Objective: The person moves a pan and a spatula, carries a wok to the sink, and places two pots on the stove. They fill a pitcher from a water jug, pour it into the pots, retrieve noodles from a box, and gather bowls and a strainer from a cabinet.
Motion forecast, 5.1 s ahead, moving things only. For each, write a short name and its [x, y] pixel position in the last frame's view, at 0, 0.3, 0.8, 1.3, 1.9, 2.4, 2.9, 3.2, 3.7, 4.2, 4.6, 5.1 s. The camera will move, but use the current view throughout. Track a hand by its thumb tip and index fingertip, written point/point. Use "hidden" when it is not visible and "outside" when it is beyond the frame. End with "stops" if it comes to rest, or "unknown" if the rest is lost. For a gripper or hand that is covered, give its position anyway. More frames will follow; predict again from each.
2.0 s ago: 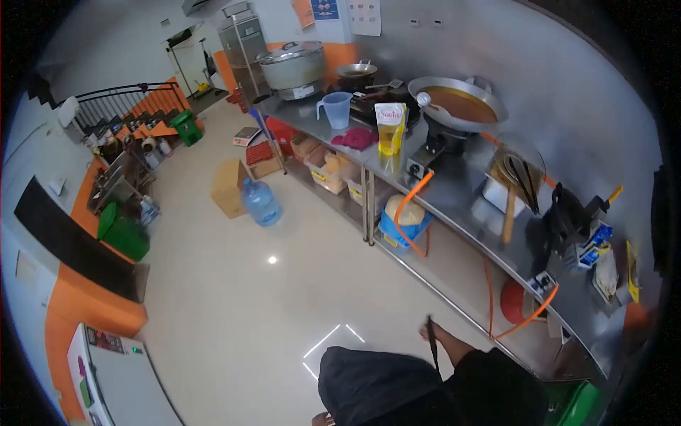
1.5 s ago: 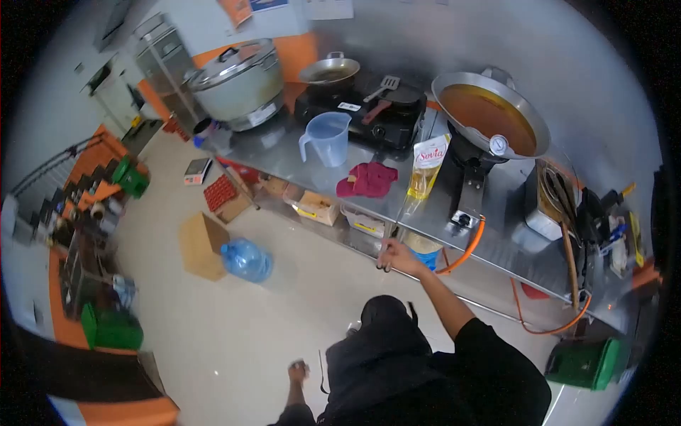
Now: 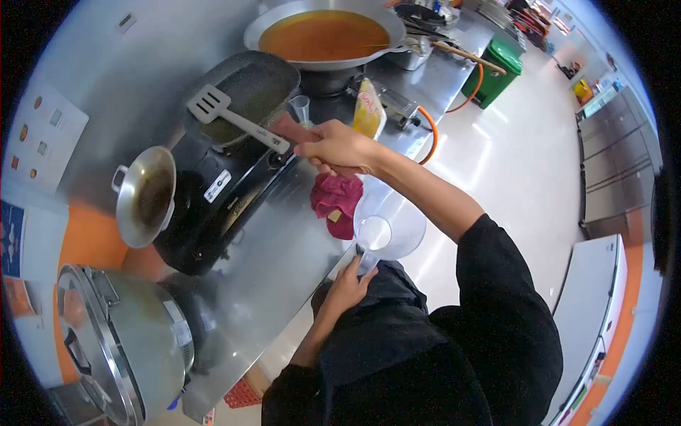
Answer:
clear plastic pitcher: [387, 222] [414, 156] [406, 129] [402, 137] stops
square grill pan: [245, 98] [283, 82] [296, 106] [273, 137] [258, 156] [254, 162] [258, 170] [291, 184] [319, 304] outside outside outside
gray slotted spatula: [232, 117] [266, 108] [284, 133] [276, 160] [263, 174] [261, 178] [266, 179] [299, 186] [321, 291] [330, 415] outside outside
small wok with oil residue: [146, 196] [146, 196] [146, 196] [146, 196] [150, 195] [152, 194] [166, 204] [220, 247] [327, 374] outside outside outside
left hand: [374, 267]/[364, 257] [407, 204]/[397, 192] [416, 169]/[404, 157] [400, 193]/[382, 181] [163, 212]/[165, 211] [163, 212]/[159, 211] [177, 257]/[175, 250] [265, 317]/[260, 308] [398, 408]/[389, 404] outside outside outside
right hand: [300, 151]/[311, 156] [361, 153]/[374, 161] [388, 157]/[392, 160] [364, 172]/[365, 173] [336, 205]/[340, 206] [326, 216]/[333, 218] [342, 213]/[348, 215] [380, 208]/[385, 210] [415, 294]/[411, 290] [393, 411]/[393, 408] outside outside

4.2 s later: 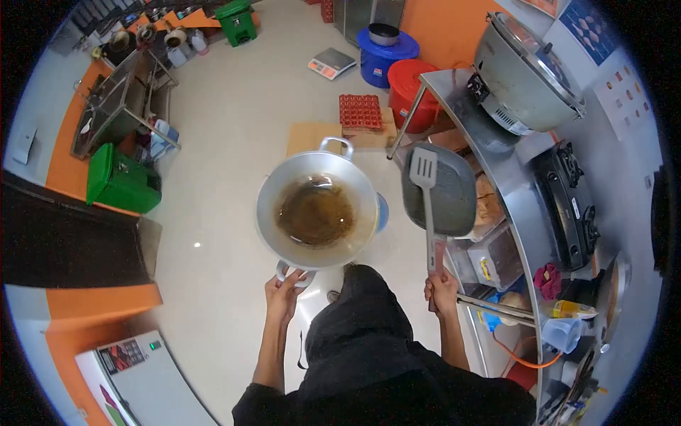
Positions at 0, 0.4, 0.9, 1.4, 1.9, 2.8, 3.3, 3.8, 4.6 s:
square grill pan: [439, 190] [360, 128] [335, 83] [346, 62] [401, 53] [422, 78] [413, 76] stops
gray slotted spatula: [428, 199] [347, 134] [324, 85] [337, 62] [394, 51] [416, 76] stops
small wok with oil residue: [317, 210] [251, 132] [247, 63] [281, 39] [328, 41] [359, 60] [353, 66] [346, 86] [355, 104]
red egg tray: [360, 111] [360, 111] [360, 111] [360, 111] [360, 111] [360, 111] [360, 111] [366, 120] [380, 120]
left hand: [297, 271]/[297, 260] [225, 185]/[229, 180] [214, 92]/[220, 93] [246, 52]/[252, 54] [293, 37]/[299, 41] [335, 41]/[339, 43] [335, 45]/[337, 50] [332, 62]/[335, 67] [337, 77]/[338, 83]
right hand: [431, 270]/[429, 271] [344, 192]/[345, 194] [300, 125]/[299, 128] [310, 87]/[310, 90] [371, 68]/[369, 69] [399, 88]/[398, 90] [377, 108]/[378, 116] [355, 130]/[356, 135] [364, 127]/[366, 132]

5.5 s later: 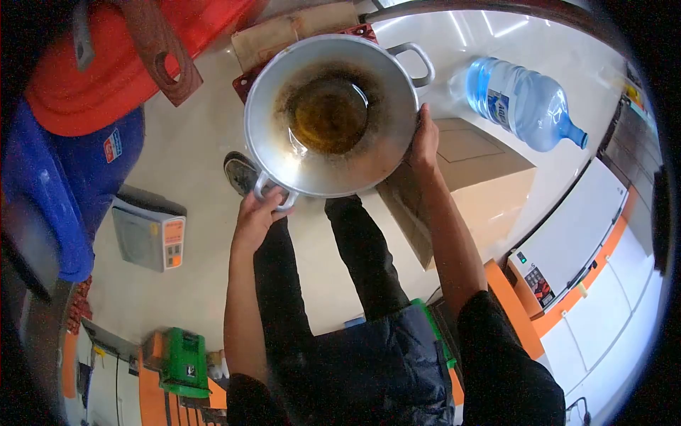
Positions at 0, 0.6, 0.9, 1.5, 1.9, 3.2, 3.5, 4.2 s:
small wok with oil residue: [332, 115] [328, 129] [328, 129] hidden hidden hidden hidden hidden
left hand: [275, 193]/[275, 174] [259, 347]/[262, 331] [335, 406]/[337, 397] [330, 385]/[327, 381] [305, 406]/[302, 402] outside outside [269, 424]/[270, 423]
right hand: [431, 101]/[404, 109] [446, 294]/[446, 296] [420, 344]/[432, 344] [222, 400]/[220, 397] [208, 401]/[205, 400] outside stops

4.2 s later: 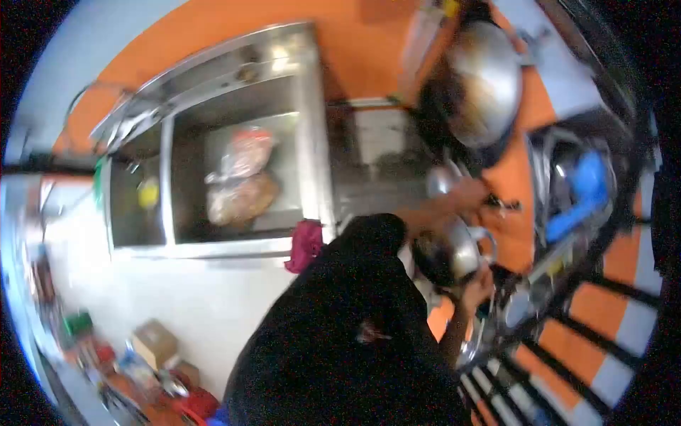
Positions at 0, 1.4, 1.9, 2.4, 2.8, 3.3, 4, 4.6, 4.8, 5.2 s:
small wok with scorched underside: [449, 251] [438, 250] [454, 214] [460, 207] [457, 204] [447, 223] [471, 209] [471, 209] hidden hidden
aluminum saucepan with black handle: [442, 181] [419, 188] [406, 181] [407, 210] [401, 217] [397, 223] [399, 221] [247, 358] [183, 374] [136, 383]
aluminum saucepan with black handle: hidden [439, 174] [428, 162] [431, 191] [426, 201] [424, 208] [429, 203] [297, 310] [201, 336] [139, 344]
left hand: [479, 203]/[479, 194] [420, 167]/[415, 152] [395, 161]/[393, 140] [390, 198]/[388, 174] [390, 211]/[390, 188] [391, 217]/[392, 194] [380, 234]/[376, 209] [291, 398]/[281, 387] [236, 411]/[223, 404] [185, 414]/[169, 405]
right hand: [483, 260]/[478, 256] [486, 265]/[477, 275] [495, 230]/[488, 234] [497, 224]/[489, 229] [491, 225]/[484, 229] [490, 238]/[482, 241] [485, 234]/[483, 234] [347, 295]/[319, 304] [251, 330]/[242, 335] [162, 359]/[162, 358]

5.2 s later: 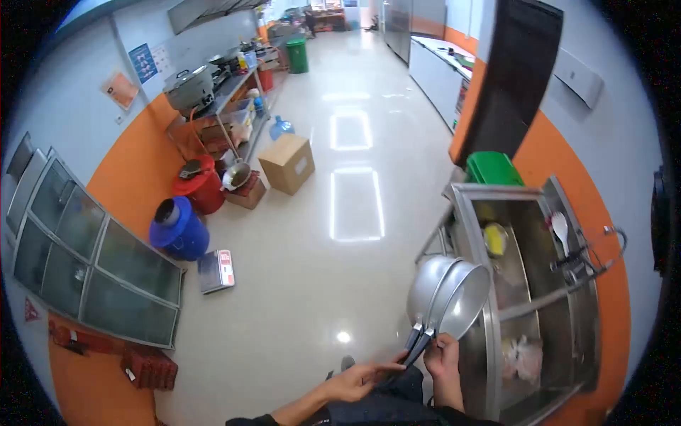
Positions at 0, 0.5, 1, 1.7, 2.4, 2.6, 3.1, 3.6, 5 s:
aluminum saucepan with black handle: [428, 290] [361, 156] [324, 93] [317, 62] [252, 70] [234, 71] [203, 72] [196, 81] [195, 82]
aluminum saucepan with black handle: [462, 300] [387, 161] [341, 90] [326, 56] [283, 56] [269, 59] [222, 60] [218, 67] [209, 69]
left hand: [377, 379]/[404, 363] [369, 178]/[370, 191] [331, 105]/[331, 106] [322, 67]/[321, 70] [262, 67]/[262, 69] [246, 67]/[246, 68] [214, 67]/[214, 69] [205, 76]/[206, 77] [204, 76]/[203, 80]
right hand: [438, 333]/[438, 331] [384, 183]/[383, 182] [336, 101]/[331, 105] [327, 62]/[323, 66] [289, 59]/[291, 60] [275, 60]/[277, 62] [230, 60]/[231, 61] [225, 66]/[226, 67] [215, 67]/[216, 69]

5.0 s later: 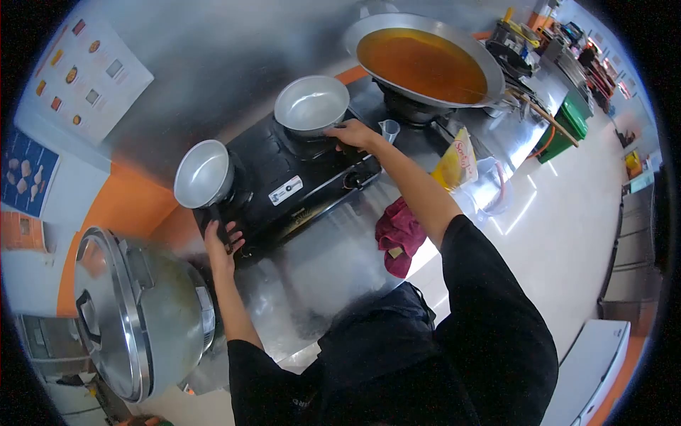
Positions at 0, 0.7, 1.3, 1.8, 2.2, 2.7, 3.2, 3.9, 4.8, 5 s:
clear plastic pitcher: [481, 190] [481, 190] [481, 190] [481, 190] [481, 190] [483, 189] [525, 258] [428, 376] [381, 403] [386, 402]
left hand: [217, 221]/[217, 218] [215, 235]/[221, 230] [217, 243]/[222, 239] [216, 253]/[221, 246] [219, 281]/[221, 269] [331, 317]/[337, 315] [356, 371]/[352, 367] [334, 413]/[325, 409] [334, 396]/[325, 393] [335, 395]/[326, 393]
right hand: [325, 130]/[330, 133] [329, 138]/[331, 135] [332, 147]/[336, 133] [326, 136]/[327, 129] [386, 170]/[392, 156] [488, 210]/[485, 210] [516, 292]/[514, 287] [427, 395]/[425, 391] [385, 415]/[383, 413] [389, 413]/[387, 410]

